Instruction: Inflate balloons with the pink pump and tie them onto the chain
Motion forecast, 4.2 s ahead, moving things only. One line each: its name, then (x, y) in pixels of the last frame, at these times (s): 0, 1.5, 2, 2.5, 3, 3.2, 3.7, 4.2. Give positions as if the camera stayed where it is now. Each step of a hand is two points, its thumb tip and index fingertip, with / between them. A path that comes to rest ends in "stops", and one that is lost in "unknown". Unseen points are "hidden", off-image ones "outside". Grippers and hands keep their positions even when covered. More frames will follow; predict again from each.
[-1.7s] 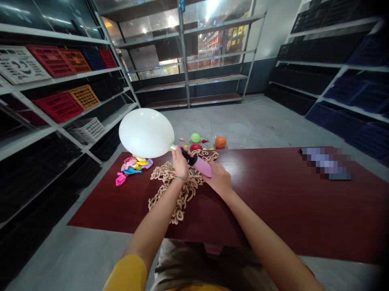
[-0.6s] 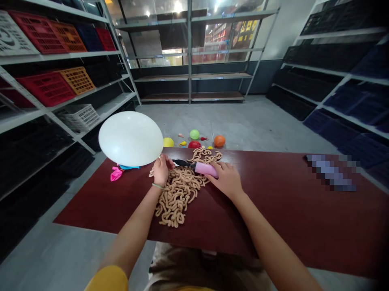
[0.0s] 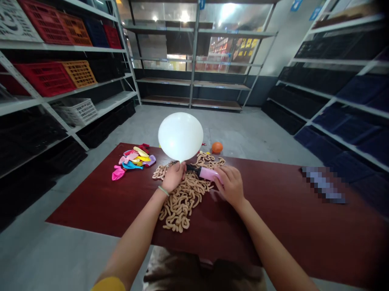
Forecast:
white balloon: (181, 137) (198, 137) (190, 137) (204, 161) (191, 139) (188, 136) (198, 146) (196, 146)
short tan cord piece: hidden hidden hidden hidden (200, 177) (202, 169) (203, 144) (174, 123)
left hand: (185, 163)/(185, 172) (189, 162)/(189, 170) (190, 165)/(189, 168) (179, 160)/(178, 161) (180, 158)/(177, 161) (179, 158)/(178, 160) (180, 159)/(180, 160) (181, 161)/(182, 162)
right hand: (215, 177)/(213, 168) (200, 164)/(193, 162) (201, 170)/(191, 167) (203, 188)/(202, 181) (208, 178)/(205, 177) (214, 166)/(210, 164) (210, 123)/(208, 122) (185, 106)/(184, 108)

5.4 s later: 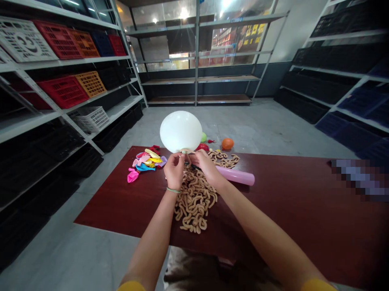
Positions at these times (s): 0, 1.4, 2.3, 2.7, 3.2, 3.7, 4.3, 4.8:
white balloon: (181, 132) (196, 141) (208, 139) (202, 141) (202, 141) (201, 142) (187, 141) (198, 141)
short tan cord piece: (185, 154) (199, 154) (196, 161) (189, 162) (193, 163) (193, 158) (190, 154) (190, 156)
left hand: (183, 155)/(184, 155) (198, 163)/(199, 163) (202, 166)/(198, 172) (191, 159)/(194, 167) (196, 163)/(196, 168) (195, 161)/(195, 169) (188, 155)/(188, 158) (194, 157)/(191, 160)
right hand: (195, 152)/(193, 154) (204, 147)/(202, 150) (201, 152)/(191, 150) (199, 157)/(191, 154) (198, 160)/(189, 160) (199, 158)/(197, 159) (198, 150)/(199, 152) (201, 150)/(195, 151)

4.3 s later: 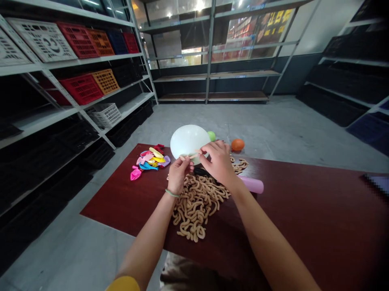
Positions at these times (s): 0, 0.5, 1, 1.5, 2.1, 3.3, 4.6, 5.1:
white balloon: (190, 143) (200, 144) (195, 145) (185, 139) (192, 145) (207, 146) (248, 97) (245, 146)
pink hand pump: (248, 184) (248, 184) (248, 184) (248, 184) (248, 184) (248, 184) (249, 186) (235, 188)
short tan cord piece: (192, 157) (191, 159) (192, 162) (189, 166) (193, 166) (204, 168) (233, 116) hidden
left hand: (190, 158)/(190, 160) (196, 161)/(193, 163) (194, 163)/(192, 164) (187, 162)/(186, 162) (191, 164)/(191, 165) (202, 168)/(203, 173) (234, 154)/(224, 133) (193, 165)/(194, 161)
right hand: (201, 154)/(201, 156) (203, 154)/(197, 155) (198, 161)/(197, 163) (192, 162)/(193, 165) (195, 162)/(197, 164) (214, 170)/(212, 166) (228, 170)/(228, 168) (220, 179)/(221, 172)

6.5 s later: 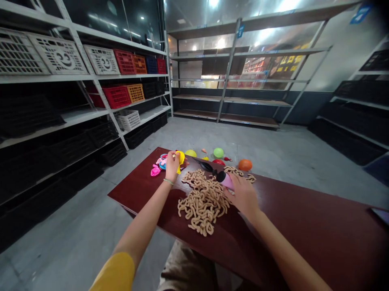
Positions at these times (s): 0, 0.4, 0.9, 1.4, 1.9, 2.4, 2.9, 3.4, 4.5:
pink hand pump: (227, 180) (243, 189) (241, 190) (238, 191) (238, 189) (238, 189) (238, 189) (239, 189) (239, 185)
yellow balloon: (181, 158) (202, 163) (198, 164) (191, 160) (193, 157) (197, 158) (200, 159) (203, 160) (203, 160)
left hand: (178, 153)/(177, 154) (203, 160)/(204, 163) (202, 167)/(202, 162) (199, 163)/(194, 160) (205, 163)/(197, 159) (211, 164)/(200, 158) (214, 166)/(202, 157) (217, 168)/(208, 160) (218, 159)/(219, 164)
right hand: (226, 186)/(227, 174) (242, 194)/(245, 180) (242, 197)/(244, 184) (241, 198)/(241, 184) (241, 198)/(241, 184) (240, 197)/(241, 183) (240, 197)/(241, 183) (241, 198)/(241, 183) (234, 197)/(238, 183)

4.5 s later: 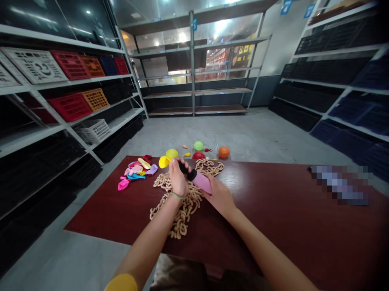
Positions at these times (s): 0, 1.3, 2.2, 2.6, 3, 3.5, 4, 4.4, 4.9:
pink hand pump: (199, 179) (206, 178) (204, 180) (204, 179) (201, 182) (209, 178) (208, 176) (203, 178) (205, 178)
yellow balloon: (164, 162) (165, 125) (173, 140) (140, 123) (145, 134) (186, 127) (159, 111) (153, 131) (168, 135)
left hand: (176, 157)/(180, 162) (179, 135)/(181, 143) (189, 153)/(190, 161) (166, 136)/(167, 144) (169, 143)/(169, 152) (196, 148)/(196, 158) (182, 129)/(184, 138) (174, 139)/(175, 148) (188, 153)/(189, 160)
right hand: (204, 189)/(205, 175) (207, 188)/(210, 177) (209, 190)/(211, 180) (208, 190)/(210, 179) (207, 192)/(207, 182) (210, 188)/(212, 178) stops

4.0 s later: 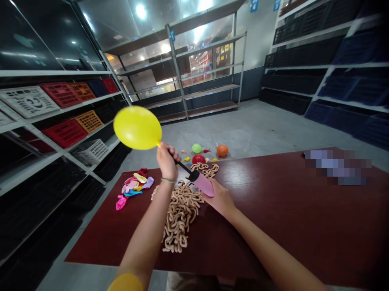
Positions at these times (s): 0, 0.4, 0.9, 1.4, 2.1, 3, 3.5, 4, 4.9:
pink hand pump: (200, 181) (196, 184) (199, 184) (195, 185) (193, 187) (196, 184) (194, 185) (202, 180) (195, 188)
yellow balloon: (138, 128) (138, 146) (154, 148) (121, 139) (112, 141) (112, 155) (112, 165) (147, 153) (137, 151)
left hand: (164, 140)/(169, 148) (160, 151)/(164, 159) (176, 162)/(180, 168) (154, 150)/(156, 158) (149, 152)/(151, 159) (157, 149)/(159, 158) (155, 154)/(159, 164) (181, 156)/(187, 163) (151, 166)/(158, 169)

